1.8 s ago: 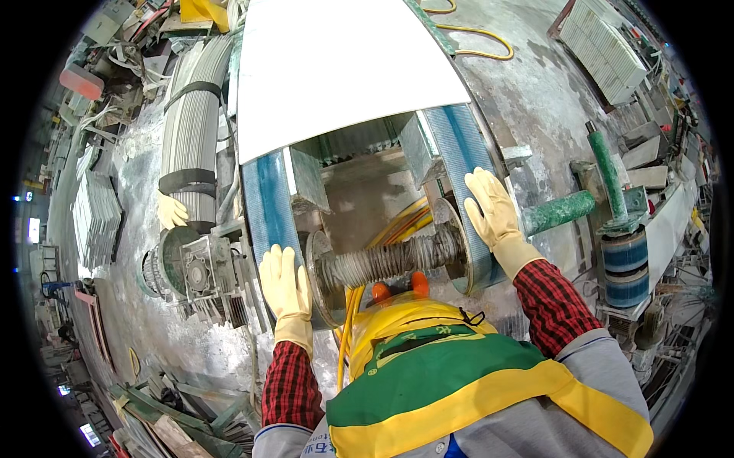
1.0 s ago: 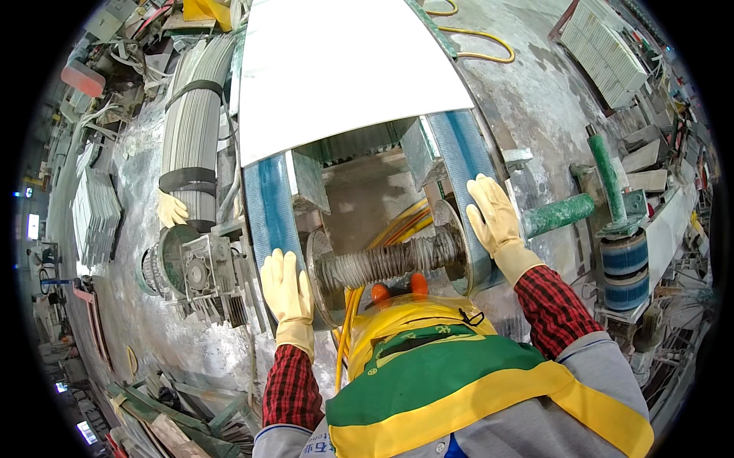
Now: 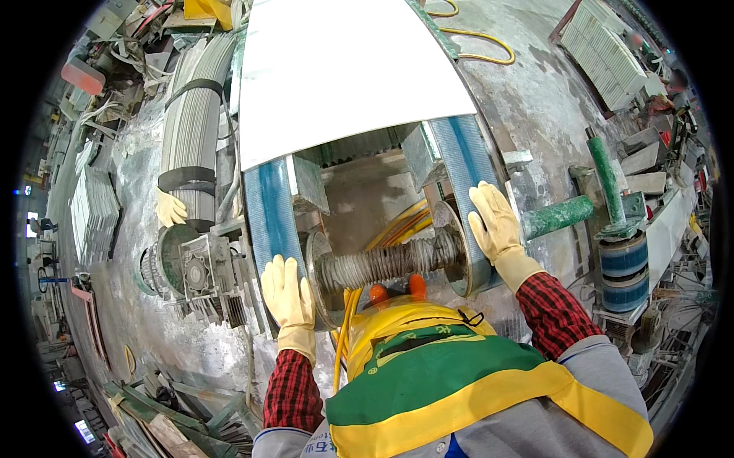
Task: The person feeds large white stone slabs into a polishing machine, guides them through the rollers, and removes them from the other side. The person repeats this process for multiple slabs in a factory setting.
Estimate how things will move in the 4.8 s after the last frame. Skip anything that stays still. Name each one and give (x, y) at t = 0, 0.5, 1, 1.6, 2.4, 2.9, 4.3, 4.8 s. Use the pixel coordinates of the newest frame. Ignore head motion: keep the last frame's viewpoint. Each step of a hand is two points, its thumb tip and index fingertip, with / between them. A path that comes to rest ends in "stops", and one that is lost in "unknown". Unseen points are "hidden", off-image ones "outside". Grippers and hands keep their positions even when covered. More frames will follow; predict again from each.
left hand: (302, 281)/(291, 260) (303, 284)/(292, 263) (305, 286)/(294, 264) (299, 250)/(291, 229) (299, 254)/(289, 233) (299, 257)/(290, 236) (303, 263)/(289, 241) unknown
right hand: (476, 214)/(475, 192) (476, 217)/(476, 196) (476, 221)/(477, 199) (467, 196)/(464, 172) (468, 199)/(464, 175) (469, 202)/(465, 178) (471, 209)/(468, 185) unknown

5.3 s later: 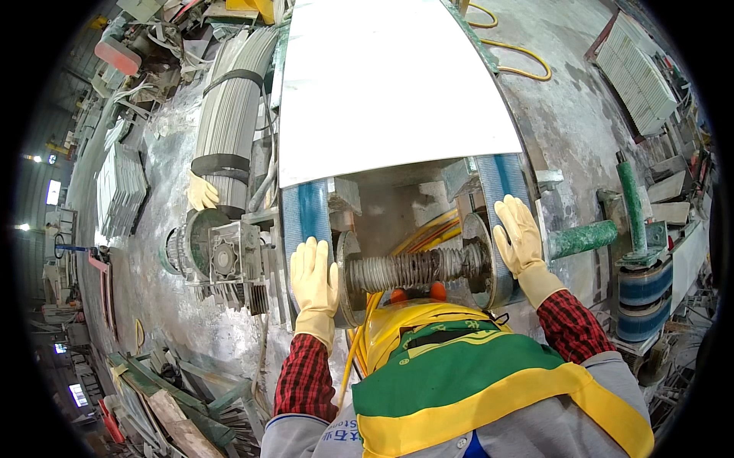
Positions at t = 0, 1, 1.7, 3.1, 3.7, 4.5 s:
white stone slab: (392, 95) (392, 95) (392, 95) (392, 95) (392, 95) (389, 116)
left hand: (333, 265)/(322, 242) (333, 271)/(324, 249) (334, 274)/(324, 253) (335, 282)/(324, 261) (336, 285)/(324, 262) (295, 356)/(293, 341)

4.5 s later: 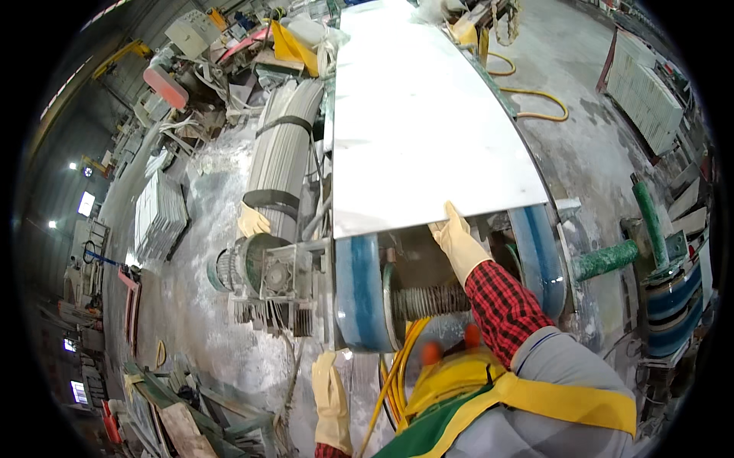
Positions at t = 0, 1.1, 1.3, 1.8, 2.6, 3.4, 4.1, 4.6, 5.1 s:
white stone slab: (427, 158) (466, 304) (478, 312) (639, 294) (671, 327) (691, 302) (693, 296) (691, 297) (695, 306)
left hand: (334, 374)/(333, 359) (433, 281)/(419, 266) (434, 300)/(413, 285) (550, 268)/(536, 263) (650, 290)/(636, 294) (664, 279)/(654, 284) (667, 276)/(654, 279) (670, 276)/(658, 274) (671, 264)/(665, 256)
right hand: (447, 201)/(443, 201) (471, 346)/(460, 348) (468, 358)/(458, 354) (591, 335)/(588, 327) (660, 351)/(657, 352) (658, 354)/(649, 357) (670, 344)/(656, 350) (664, 345)/(651, 354) (654, 359)/(667, 348)

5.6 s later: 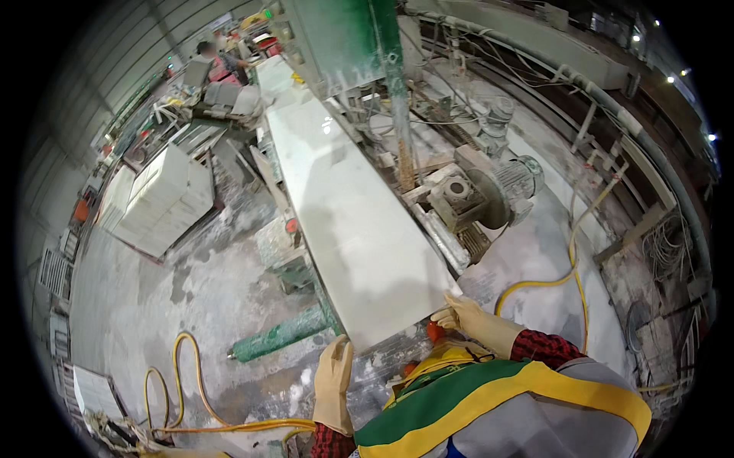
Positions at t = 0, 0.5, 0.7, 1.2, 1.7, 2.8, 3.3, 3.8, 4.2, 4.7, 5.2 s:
cream rubber glove: hidden (370, 381) (387, 389) (468, 455) outside outside outside outside outside outside outside
left hand: (349, 346)/(342, 337) (353, 335)/(365, 323) (364, 344)/(370, 323) (417, 437)/(405, 425) outside unknown
right hand: (445, 293)/(438, 306) (396, 316)/(389, 330) (368, 332)/(365, 335) (415, 443)/(408, 449) outside outside outside outside outside outside outside

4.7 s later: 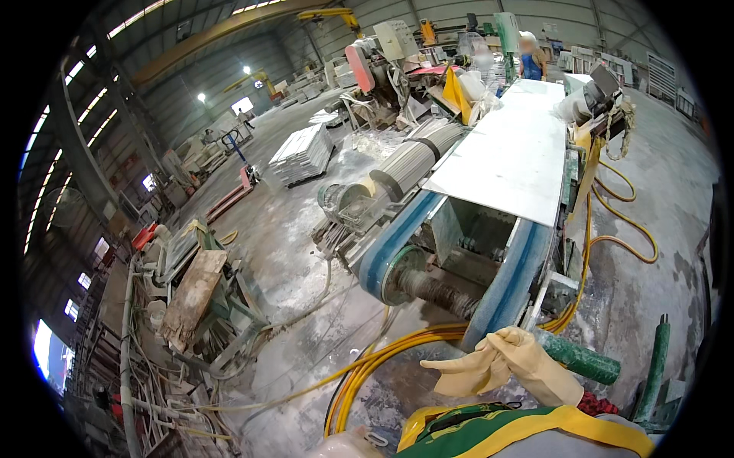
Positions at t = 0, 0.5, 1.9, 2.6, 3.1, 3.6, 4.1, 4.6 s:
left hand: outside outside outside/(307, 450) outside (286, 334)/(297, 330) (294, 336)/(298, 334) (301, 332)/(304, 332) (301, 329)/(307, 327)
right hand: (491, 339)/(488, 343) (493, 343)/(491, 347) (479, 346)/(471, 354) (486, 343)/(481, 347) (504, 336)/(501, 340) (499, 333)/(495, 338) stops

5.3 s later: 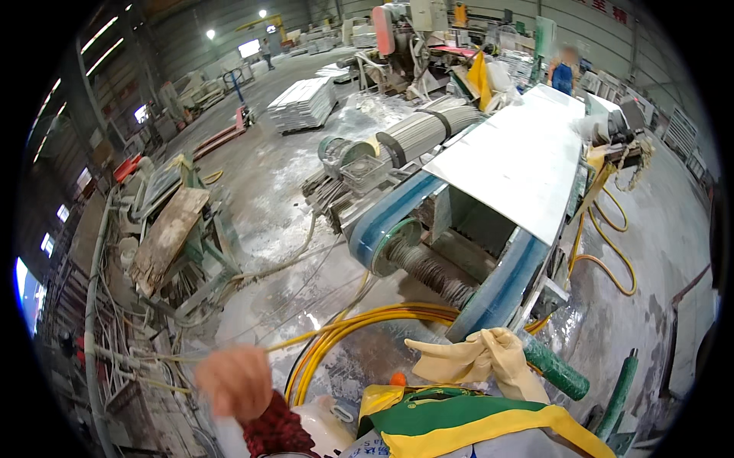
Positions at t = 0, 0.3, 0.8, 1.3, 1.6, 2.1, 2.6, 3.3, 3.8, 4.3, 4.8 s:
cream rubber glove: (450, 360) (440, 362) (446, 362) (455, 359) (455, 359) (464, 356) (459, 361) (460, 362) (450, 362) (465, 347) (486, 321)
right hand: (482, 335)/(479, 338) (469, 335)/(464, 338) (468, 338)/(463, 342) (478, 336)/(470, 340) (473, 334)/(464, 337) (479, 330)/(468, 332) (477, 337)/(465, 337) (477, 339)/(467, 345) (471, 343)/(464, 346) (490, 326)/(483, 328) (538, 291)/(528, 296)

